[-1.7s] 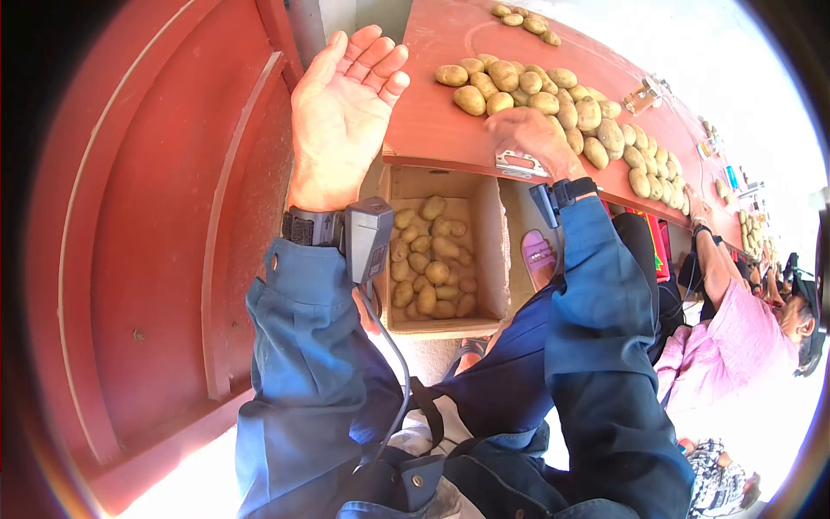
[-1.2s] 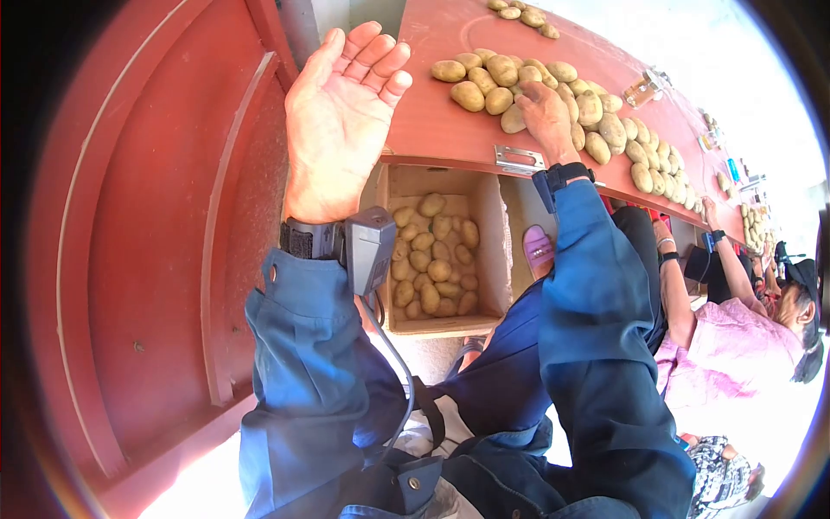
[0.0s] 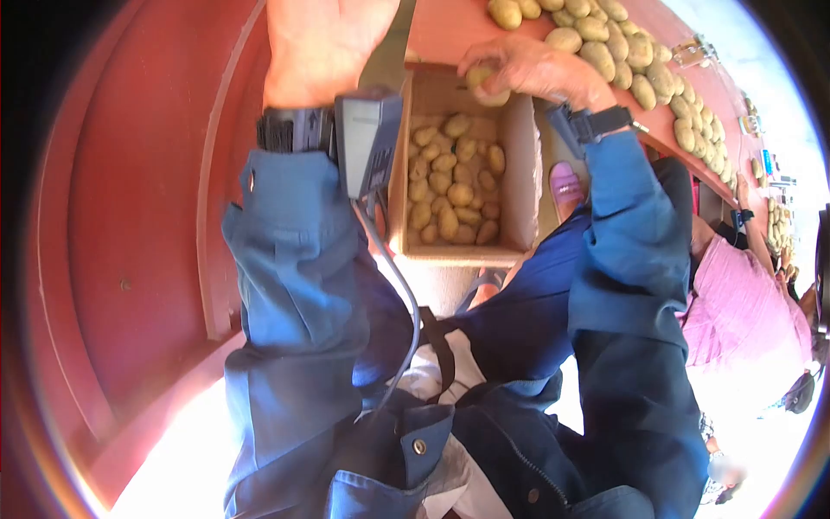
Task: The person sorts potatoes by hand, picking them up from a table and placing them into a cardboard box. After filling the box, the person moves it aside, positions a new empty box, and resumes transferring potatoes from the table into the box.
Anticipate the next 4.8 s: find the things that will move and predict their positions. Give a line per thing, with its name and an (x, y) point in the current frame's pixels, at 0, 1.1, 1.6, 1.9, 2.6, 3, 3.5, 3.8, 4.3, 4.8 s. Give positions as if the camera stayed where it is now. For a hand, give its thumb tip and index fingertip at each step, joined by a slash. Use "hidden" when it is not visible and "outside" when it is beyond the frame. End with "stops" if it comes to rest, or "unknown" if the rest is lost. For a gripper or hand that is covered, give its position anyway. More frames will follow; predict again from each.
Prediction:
yellow potato: (504, 12) (479, 23) (507, 105) hidden hidden hidden hidden hidden hidden hidden
large pale potato: (597, 60) (597, 60) (597, 60) (597, 52) (598, 59) (583, 60) (562, 63) (567, 71) (580, 80) (590, 76)
yellow potato: hidden (594, 26) (594, 26) (594, 26) (594, 26) (585, 27) (560, 32) (566, 38) stops
right hand: (486, 87)/(471, 75) (478, 32)/(479, 13) (510, 123)/(497, 100) (591, 61)/(589, 55) (611, 34)/(619, 20) (573, 32)/(593, 17) (549, 42)/(560, 21) (557, 60)/(587, 39) (575, 68)/(590, 47) (586, 54)/(596, 42)

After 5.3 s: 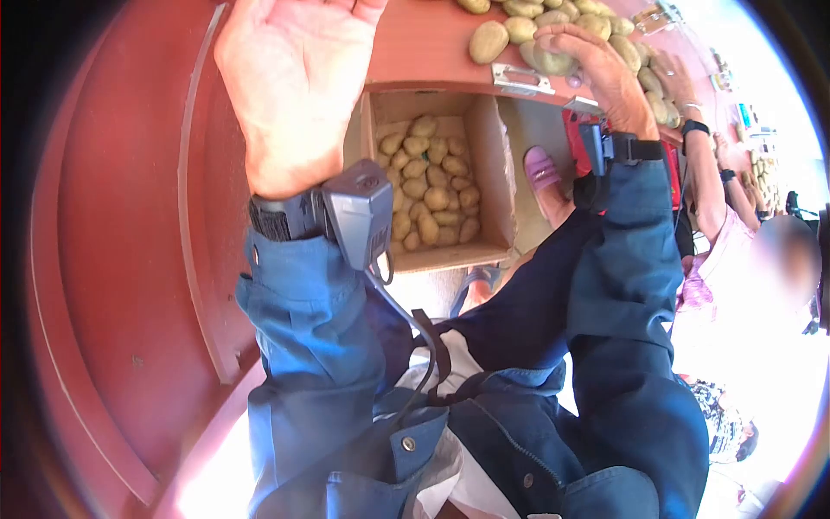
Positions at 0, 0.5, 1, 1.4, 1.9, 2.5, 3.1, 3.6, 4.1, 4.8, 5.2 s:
large pale potato: (554, 57) (488, 103) hidden hidden hidden hidden hidden hidden hidden hidden hidden
yellow potato: (519, 29) (519, 29) (519, 29) (519, 29) (519, 29) (519, 29) (519, 30) (549, 53) (508, 51) hidden hidden
tan potato: (532, 52) (532, 52) (537, 55) (543, 49) (507, 59) hidden hidden hidden hidden hidden hidden
right hand: (558, 43)/(543, 41) (487, 90)/(478, 88) (536, 59)/(547, 48) (537, 49)/(542, 44) (514, 50)/(505, 44) (477, 112)/(480, 106) (520, 41)/(516, 10) (541, 40)/(546, 33) (507, 34)/(504, 30) (526, 29)/(530, 40) (489, 27)/(496, 30)

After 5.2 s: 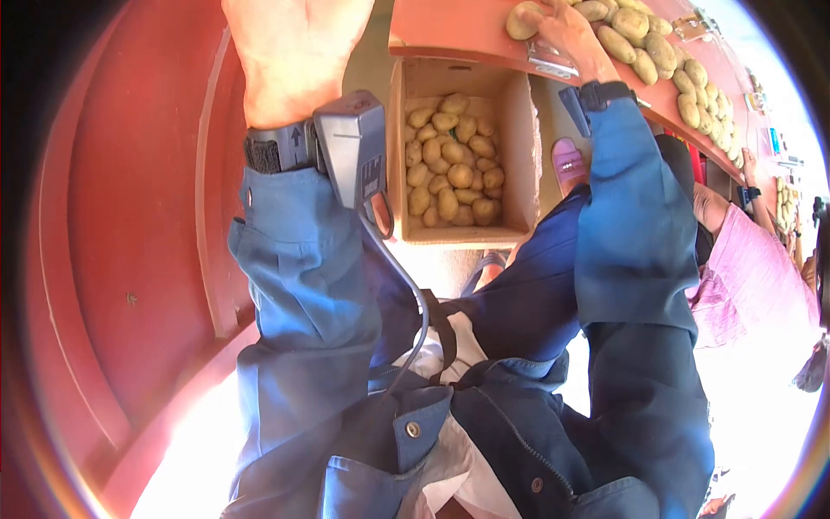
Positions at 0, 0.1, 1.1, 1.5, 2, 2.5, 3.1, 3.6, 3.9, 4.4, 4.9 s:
long potato: (615, 44) (615, 44) (615, 44) (615, 44) (615, 44) (615, 44) (615, 44) (598, 62) (595, 63) (587, 60) (595, 61)
oblong potato: (643, 65) (643, 65) (643, 65) (643, 65) (643, 65) (643, 65) (643, 65) (637, 57) (632, 51) (625, 42) (619, 54)
large yellow potato: (630, 23) (630, 23) (630, 23) (630, 23) (630, 23) (630, 23) (621, 26) (603, 22) (594, 22) (565, 17) (565, 17)
large tan potato: (660, 52) (660, 52) (660, 52) (660, 52) (660, 52) hidden hidden (635, 28) (634, 29) (624, 43) (624, 43)
right hand: (526, 4)/(534, 9) outside/(503, 9) unknown

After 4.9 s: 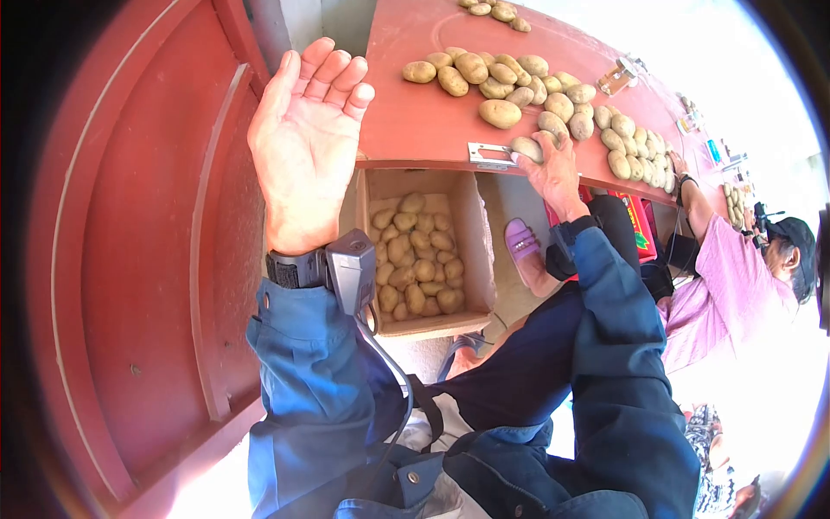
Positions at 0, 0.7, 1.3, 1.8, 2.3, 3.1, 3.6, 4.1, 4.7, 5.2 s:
long potato: (527, 149) (537, 142) (485, 179) hidden hidden hidden hidden hidden hidden hidden
oblong potato: (546, 138) (526, 130) (524, 134) (522, 137) (526, 145) (457, 185) hidden hidden hidden hidden
large tan potato: (552, 126) (552, 126) (552, 126) (552, 126) (552, 126) (552, 126) (552, 126) (552, 126) (551, 129) (523, 129)
left hand: (280, 63)/(322, 48) (278, 67)/(314, 53) (268, 67)/(298, 57) (255, 80)/(284, 70) (257, 78)/(284, 68) (275, 59)/(303, 48) (256, 75)/(284, 62) (266, 74)/(299, 55) (269, 64)/(305, 49) (276, 52)/(307, 43)
right hand: (519, 158)/(536, 137) (525, 145)/(537, 133) (461, 174)/(459, 164) (516, 136)/(521, 126) (516, 143)/(528, 122) (453, 189)/(448, 174) (440, 207)/(431, 188) (494, 131)/(493, 126) (542, 131)/(554, 116) (536, 115)/(519, 119)

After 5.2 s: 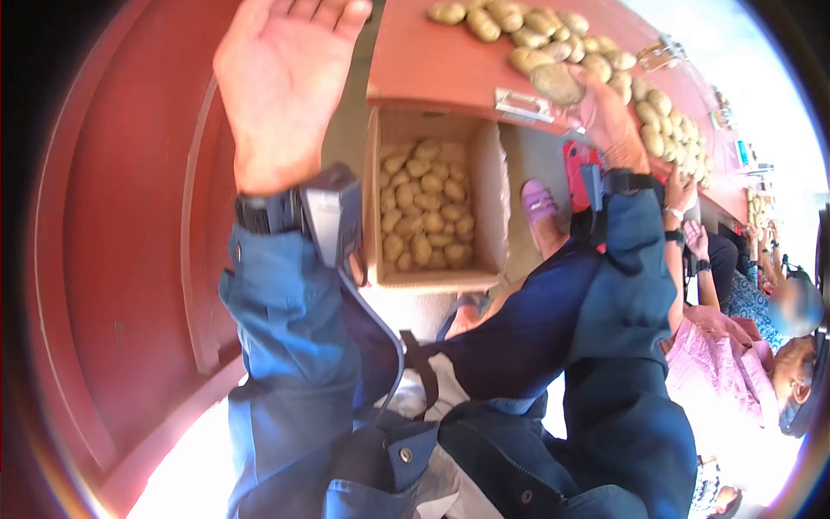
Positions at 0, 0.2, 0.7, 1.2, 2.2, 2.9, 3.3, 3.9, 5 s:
large yellow potato: (529, 60) (529, 60) (529, 60) (529, 60) (529, 60) (529, 60) (529, 60) (529, 60) (502, 70)
large tan potato: (558, 83) (507, 107) hidden hidden hidden hidden hidden hidden hidden
pale round potato: (620, 86) (620, 86) (620, 86) (620, 86) (623, 87) (593, 95) (586, 88) (483, 170) hidden
right hand: (574, 70)/(554, 72) (520, 84)/(499, 88) unknown

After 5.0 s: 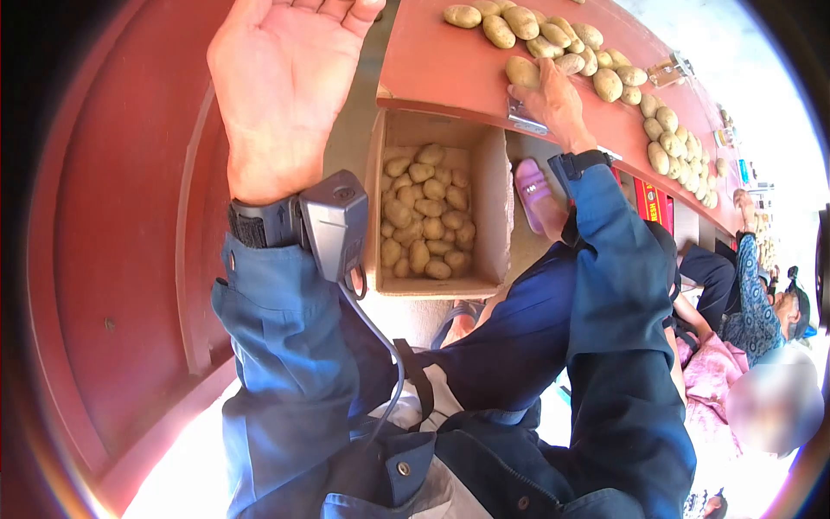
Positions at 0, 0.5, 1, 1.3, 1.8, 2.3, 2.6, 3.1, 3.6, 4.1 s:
small pinkish potato: (568, 64) (568, 64) (568, 64) (568, 64) (568, 64) (568, 64) (568, 64) (574, 83) hidden hidden

